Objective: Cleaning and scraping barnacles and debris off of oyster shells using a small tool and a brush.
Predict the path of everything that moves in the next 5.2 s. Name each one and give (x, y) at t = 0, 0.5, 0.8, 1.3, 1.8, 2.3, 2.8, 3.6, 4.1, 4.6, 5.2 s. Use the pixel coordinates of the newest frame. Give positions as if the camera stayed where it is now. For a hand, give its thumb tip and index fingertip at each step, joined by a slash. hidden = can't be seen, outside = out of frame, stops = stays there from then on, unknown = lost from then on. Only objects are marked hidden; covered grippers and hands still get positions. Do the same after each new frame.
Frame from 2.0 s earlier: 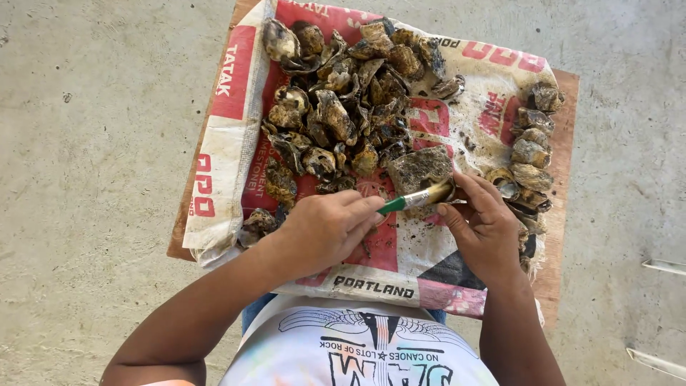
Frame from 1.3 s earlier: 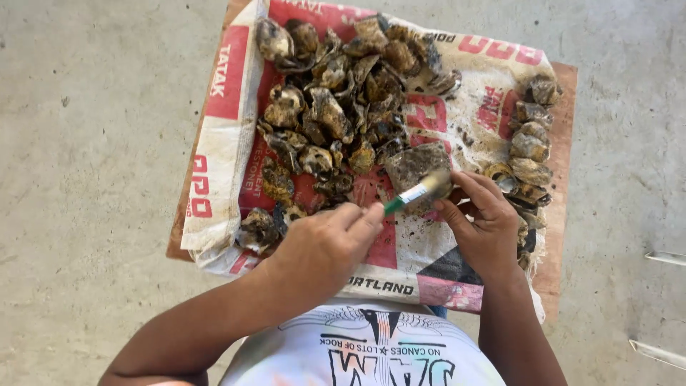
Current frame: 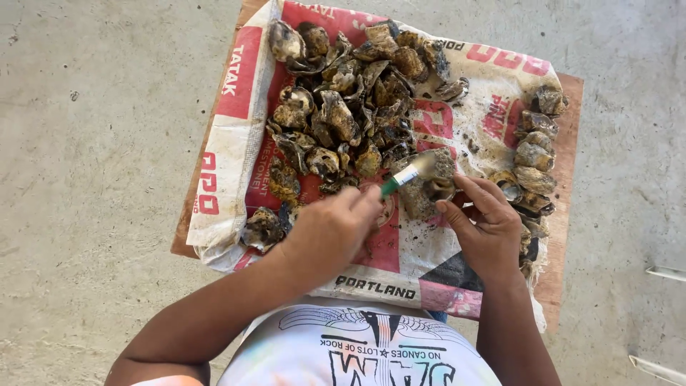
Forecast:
green-handled paintbrush: (389, 187) (390, 199) (384, 194) (396, 217) (392, 211) (401, 215) (382, 200) (395, 207) (375, 192) (404, 209) (409, 207)
small olive-brown oyster shell: (439, 190) (441, 192) (437, 195) (439, 199) (442, 202) (442, 197) (443, 195) (441, 198) (446, 189) (450, 194) (456, 198)
left hand: (374, 218)/(375, 194) (372, 228)/(372, 203) (371, 226)/(371, 200) (364, 236)/(376, 210) (373, 242)/(376, 217) (367, 233)/(377, 211) (367, 219)/(365, 207) (375, 224)/(374, 209) (364, 216)/(357, 202) (378, 231)/(377, 208) (374, 220)/(383, 201)
right hand: (440, 207)/(454, 178) (441, 209)/(453, 181) (441, 211)/(452, 183) (441, 215)/(452, 185) (447, 217)/(457, 186) (443, 215)/(454, 187) (453, 203)/(456, 189) (457, 200)/(458, 189) (452, 208)/(466, 185) (446, 212)/(465, 184) (441, 210)/(469, 172)

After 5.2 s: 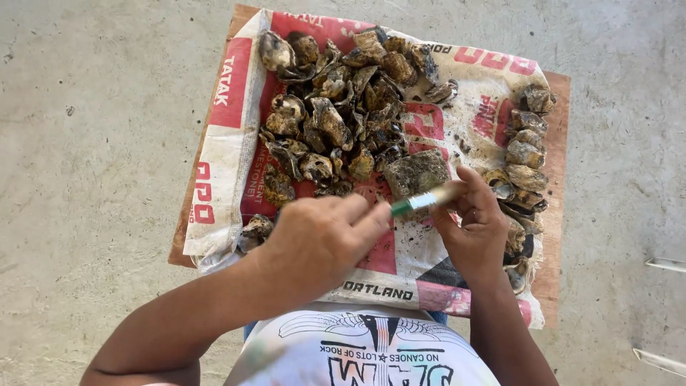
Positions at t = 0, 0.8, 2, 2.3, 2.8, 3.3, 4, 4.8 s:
green-handled paintbrush: (402, 207) (366, 181) (375, 186) (378, 184) (400, 215) (377, 198) (385, 198) (403, 220)
small olive-brown oyster shell: (450, 196) (441, 194) (435, 198) (434, 195) (444, 201) (459, 181) (470, 178) (446, 208)
left hand: (367, 221)/(376, 202) (357, 209)/(352, 197) (367, 220)/(364, 201) (362, 226)/(366, 199) (378, 228)/(376, 214) (362, 223)/(359, 199) (371, 223)/(368, 202) (371, 237)/(377, 216)
right hand: (435, 209)/(462, 170) (442, 212)/(451, 185) (437, 218)/(445, 192) (434, 218)/(443, 191) (452, 204)/(449, 188) (468, 204)/(473, 195) (472, 196)/(474, 180) (437, 221)/(448, 199)

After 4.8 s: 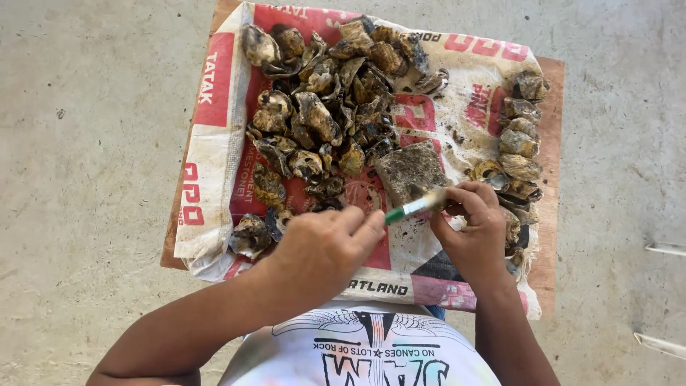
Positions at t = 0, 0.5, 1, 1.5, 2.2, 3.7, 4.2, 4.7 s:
green-handled paintbrush: (396, 214) (389, 207) (404, 215) (392, 196) (404, 207) (365, 217) (354, 214) (353, 214)
small olive-brown oyster shell: (442, 200) (435, 203) (445, 201) (438, 201) (450, 193) (526, 99) (504, 106) (507, 112)
left hand: (364, 233)/(369, 211) (367, 223)/(367, 211) (372, 227)/(374, 210) (370, 220)/(372, 196) (382, 229)/(382, 206) (346, 238)/(346, 214) (335, 233)/(336, 213) (334, 236)/(335, 214)
right hand: (433, 214)/(443, 192) (440, 218)/(453, 192) (442, 216)/(455, 187) (437, 214)/(476, 171) (445, 210)/(453, 184) (538, 98)/(541, 86) (509, 113)/(513, 98) (514, 124)/(517, 99)

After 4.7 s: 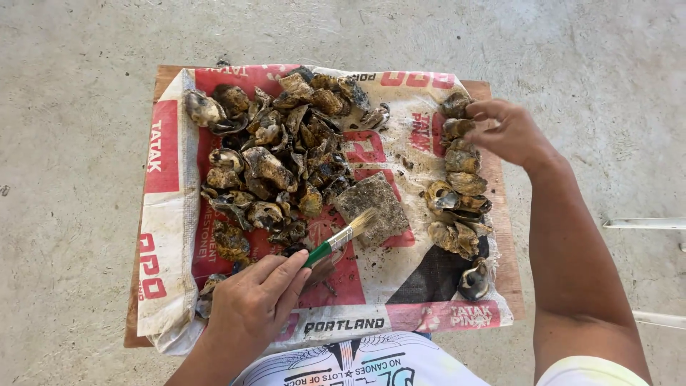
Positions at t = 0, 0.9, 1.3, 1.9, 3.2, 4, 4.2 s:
green-handled paintbrush: (320, 251) (326, 253) (328, 252) (299, 248) hidden (288, 220) (288, 220)
wooden stick tool: (318, 272) (318, 272) (318, 272) (318, 272) (318, 272) (318, 272) (293, 273)
small olive-brown oyster shell: (459, 129) (471, 113) (474, 116) (477, 106) stops
oyster shell with white interior: (374, 116) (374, 116) (374, 116) (368, 125) (378, 199) (364, 212) (367, 212)
left hand: (304, 275)/(303, 253) (310, 276)/(309, 255) (309, 274)/(308, 255) (282, 272)/(278, 254) (349, 190)/(351, 194) (285, 275)/(267, 253) (284, 311)/(270, 273)
right hand: (466, 139)/(466, 115) (488, 112)/(482, 106) (487, 113)/(486, 97) (392, 120)/(388, 110) (406, 192)/(402, 182) (396, 215)/(402, 192) (395, 222)/(404, 196)

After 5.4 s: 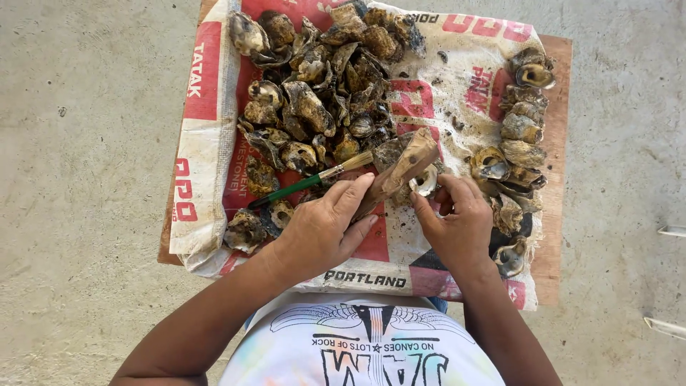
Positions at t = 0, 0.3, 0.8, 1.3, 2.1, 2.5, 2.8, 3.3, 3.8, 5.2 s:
green-handled paintbrush: (311, 181) (311, 181) (311, 181) (311, 181) (311, 181) (311, 181) (311, 181) (311, 181) (311, 181) (376, 192)
wooden stick tool: (384, 184) (393, 189) (388, 182) (405, 190) (393, 189) (346, 176) (252, 158) (241, 189) stops
left hand: (372, 222)/(368, 172) (379, 226)/(375, 178) (371, 218)/(369, 170) (381, 233)/(379, 179) (378, 224)/(374, 172) (332, 212)/(324, 167) (256, 185)/(244, 146) (269, 206)/(277, 193) (280, 216)/(282, 197) (344, 222)/(361, 194)
right hand: (416, 195)/(435, 181) (414, 195)/(436, 182) (416, 196)/(442, 168) (415, 198)/(433, 177) (416, 197)/(438, 176) (418, 198)/(442, 169) (424, 186)/(438, 165) (445, 180)/(449, 169) (455, 189)/(456, 173) (438, 196)/(443, 178)

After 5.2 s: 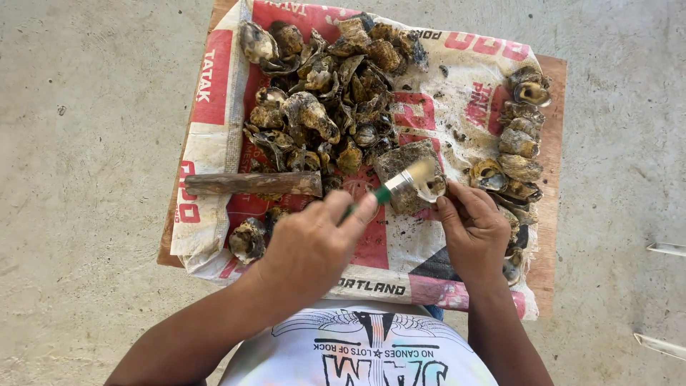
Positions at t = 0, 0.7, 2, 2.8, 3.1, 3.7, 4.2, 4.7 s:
green-handled paintbrush: (382, 194) (394, 219) (381, 186) (391, 206) (396, 209) (378, 215) (377, 188) (405, 219)
oyster shell with white interior: (432, 187) (430, 190) (431, 193) (433, 195) (434, 195) (439, 206) (441, 205) (449, 208)
left hand: (350, 222)/(368, 196) (357, 240)/(376, 211) (355, 223)/(369, 188) (362, 230)/(376, 206) (363, 237)/(380, 210) (340, 248)/(366, 214) (351, 222)/(364, 191) (369, 241)/(389, 217)
right hand: (442, 200)/(447, 184) (441, 204)/(449, 187) (443, 205)/(448, 189) (444, 207)/(448, 190) (444, 205)/(449, 190) (462, 210)/(464, 189) (450, 216)/(463, 190) (450, 219)/(456, 197)

